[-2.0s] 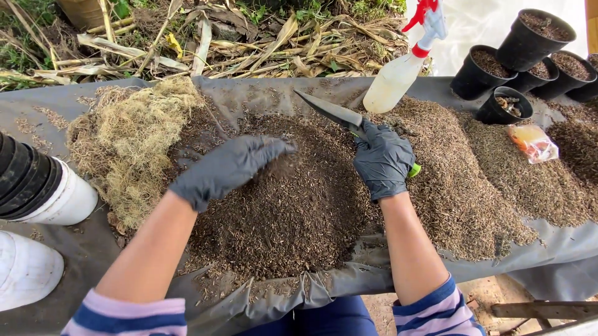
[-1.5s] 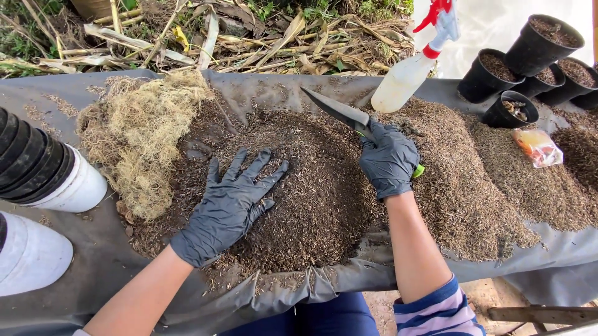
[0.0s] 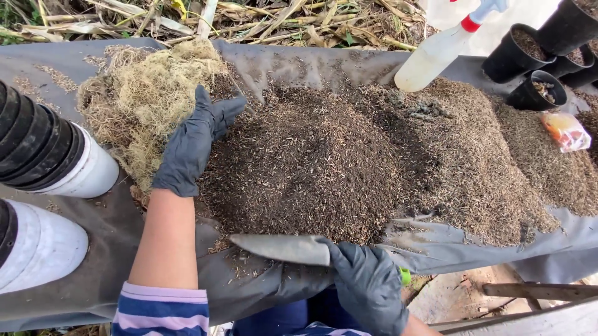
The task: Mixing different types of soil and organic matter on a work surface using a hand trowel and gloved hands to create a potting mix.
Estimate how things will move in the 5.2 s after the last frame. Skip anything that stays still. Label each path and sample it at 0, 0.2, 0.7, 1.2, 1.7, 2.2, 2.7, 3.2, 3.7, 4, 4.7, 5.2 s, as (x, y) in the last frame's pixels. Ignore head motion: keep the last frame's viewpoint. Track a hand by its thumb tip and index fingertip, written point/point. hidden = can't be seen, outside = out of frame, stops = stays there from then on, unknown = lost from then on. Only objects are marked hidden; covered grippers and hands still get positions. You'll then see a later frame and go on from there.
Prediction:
hand trowel with green and grey handle: (313, 252) (319, 219) (335, 202) (307, 231) (309, 199) (326, 167) (426, 129) (360, 99) (363, 93) (372, 96) (380, 95) (388, 97)
left hand: (198, 92)/(246, 98) (200, 92)/(250, 101) (191, 90)/(244, 100) (181, 90)/(239, 100) (160, 82)/(218, 89) (201, 98)/(233, 105) (267, 121)/(270, 103) (261, 131)/(247, 109) (285, 114)/(285, 86) (331, 138)/(338, 107) (325, 157)/(329, 151) (303, 159)/(302, 151)
right hand: (342, 264)/(323, 238) (336, 224)/(336, 204) (345, 237)/(349, 212) (332, 259)/(329, 225) (316, 230)/(337, 209) (346, 197)/(335, 164) (428, 160)/(431, 151) (371, 110)/(373, 111) (374, 117)/(378, 115) (380, 117)/(389, 106) (385, 115)/(393, 104) (394, 114)/(402, 106)

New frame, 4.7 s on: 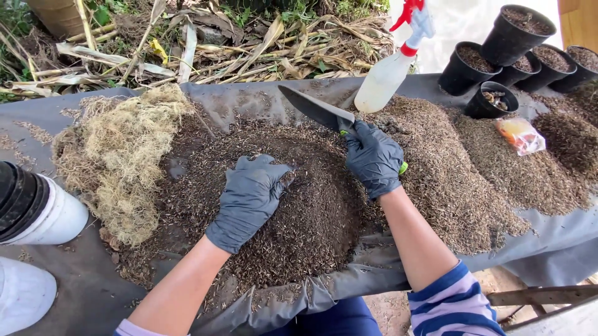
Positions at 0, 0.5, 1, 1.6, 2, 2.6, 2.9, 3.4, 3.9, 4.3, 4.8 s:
hand trowel with green and grey handle: (338, 119) (345, 121) (338, 131) (304, 111) (285, 127) (390, 165) (410, 221) (362, 195) (345, 174) (369, 222) (344, 269)
left hand: (287, 182)/(290, 176) (264, 187)/(263, 179) (218, 154)/(219, 144) (217, 160)/(214, 141) (211, 156)/(202, 146) (230, 162)/(228, 144) (225, 162)/(230, 148) (232, 163)/(228, 145) (224, 156)/(227, 137) (222, 161)/(225, 142) (223, 164)/(227, 145)
right hand: (345, 137)/(352, 127) (352, 136)/(359, 128) (347, 144)/(351, 134) (319, 121)/(316, 117) (299, 139)/(294, 126) (391, 194)/(403, 160) (405, 252)/(428, 211) (353, 227)/(368, 194) (346, 205)/(355, 166) (385, 257)/(382, 196) (359, 265)/(343, 266)

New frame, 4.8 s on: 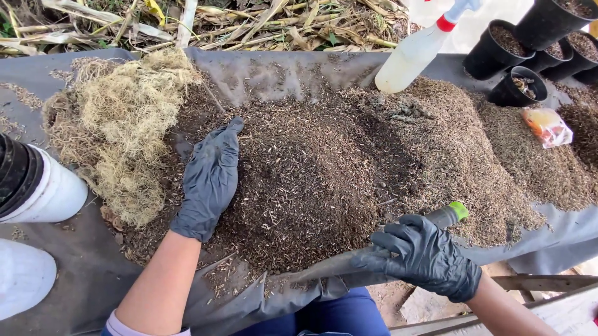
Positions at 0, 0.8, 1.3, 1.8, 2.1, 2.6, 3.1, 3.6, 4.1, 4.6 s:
hand trowel with green and grey handle: (360, 258) (344, 237) (334, 203) (317, 146) (331, 168) (291, 257) (300, 165) (412, 215) (411, 213) (355, 209)
left hand: (235, 142)/(237, 120) (234, 136)/(239, 129) (232, 130)/(251, 117) (211, 122)/(243, 111) (190, 120)/(231, 110) (162, 120)/(213, 105) (179, 117)/(233, 117) (232, 137)/(235, 116) (233, 137)/(233, 114) (243, 130)/(238, 130)
right hand: (375, 254)/(359, 255) (358, 236)/(327, 235) (350, 204)/(320, 200) (327, 169)/(319, 126) (333, 197)/(336, 151) (317, 264)/(287, 245) (307, 188)/(299, 151) (448, 221)/(409, 213) (417, 206)/(398, 205) (342, 212)/(347, 210)

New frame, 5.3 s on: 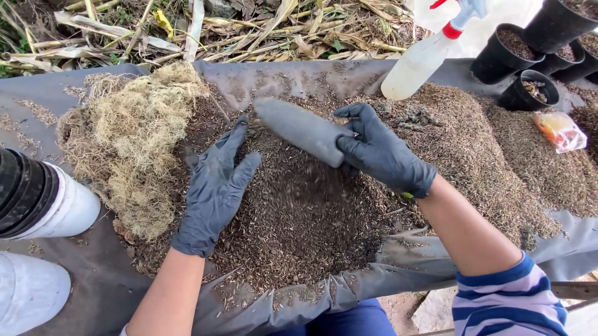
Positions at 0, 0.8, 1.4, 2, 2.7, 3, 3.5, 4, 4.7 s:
hand trowel with green and grey handle: (329, 144) (330, 145) (361, 161) (376, 157) (361, 134) (354, 125) (354, 125) (354, 125) (391, 131)
left hand: (265, 162)/(255, 135) (251, 151)/(244, 116) (280, 172)/(269, 124) (272, 166)/(264, 125) (258, 154)/(228, 126) (254, 154)/(223, 130) (226, 142)/(219, 124) (241, 152)/(238, 122) (270, 164)/(227, 126)
right hand: (342, 140)/(339, 117) (337, 157)/(345, 120) (381, 163)/(374, 133) (356, 136)/(353, 123) (266, 100)/(270, 98) (185, 81)/(172, 68) (259, 121)/(250, 114) (294, 121)/(284, 116) (397, 156)/(403, 138)

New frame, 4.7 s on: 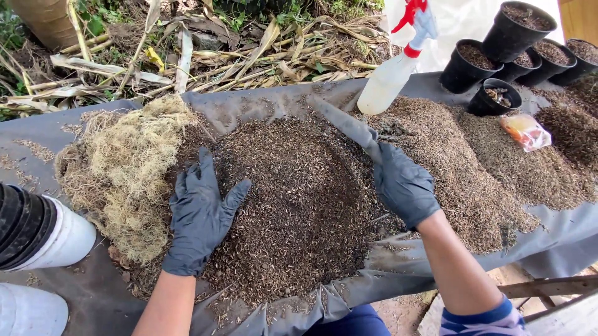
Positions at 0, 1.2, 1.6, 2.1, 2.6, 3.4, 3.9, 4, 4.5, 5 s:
hand trowel with green and grey handle: (366, 142) (366, 174) (410, 180) (406, 190) (379, 192) (360, 132) (347, 151) (338, 146) (298, 106) (295, 117)
left hand: (253, 180)/(212, 149) (250, 188)/(216, 155) (247, 187)/(214, 155) (242, 187)/(210, 155) (246, 186)/(213, 153) (249, 182)/(220, 151) (240, 170)/(229, 150) (233, 163)/(228, 145) (200, 164)/(180, 151) (232, 165)/(202, 150)
right hand: (374, 164)/(377, 147) (378, 208)/(381, 180) (417, 218)/(426, 188) (408, 226)/(420, 200) (397, 231)/(386, 211) (365, 157)/(368, 145) (355, 181)/(355, 174) (351, 178)/(351, 170) (310, 116)/(310, 109) (303, 129)/(304, 119)

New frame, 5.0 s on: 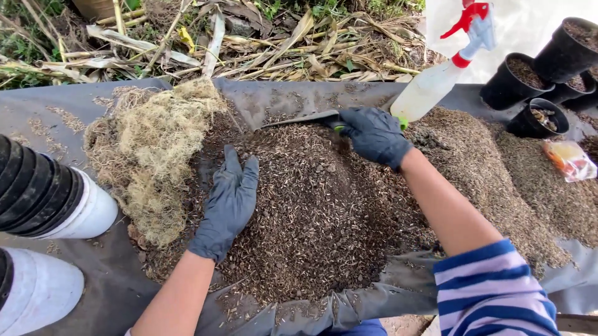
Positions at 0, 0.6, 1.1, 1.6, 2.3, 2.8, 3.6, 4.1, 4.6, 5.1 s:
hand trowel with green and grey handle: (327, 118) (366, 150) (370, 154) (366, 151) (383, 143) (384, 140) (385, 139) (388, 141) (373, 199) (347, 299)
left hand: (261, 160)/(230, 140) (356, 168)/(312, 124) (260, 191)/(260, 160) (272, 201)/(210, 170) (264, 140)/(256, 131) (311, 170)/(314, 147) (275, 156)/(282, 158) (267, 156)/(264, 131) (236, 145)/(266, 137) (228, 137)/(271, 145)
right hand: (334, 130)/(335, 121) (373, 170)/(373, 152) (382, 155)/(400, 147) (377, 159)/(381, 151) (388, 150)/(392, 134) (390, 150)/(393, 133) (386, 150)/(390, 135) (389, 152)/(396, 138) (381, 212)/(389, 209) (360, 285)/(359, 268)

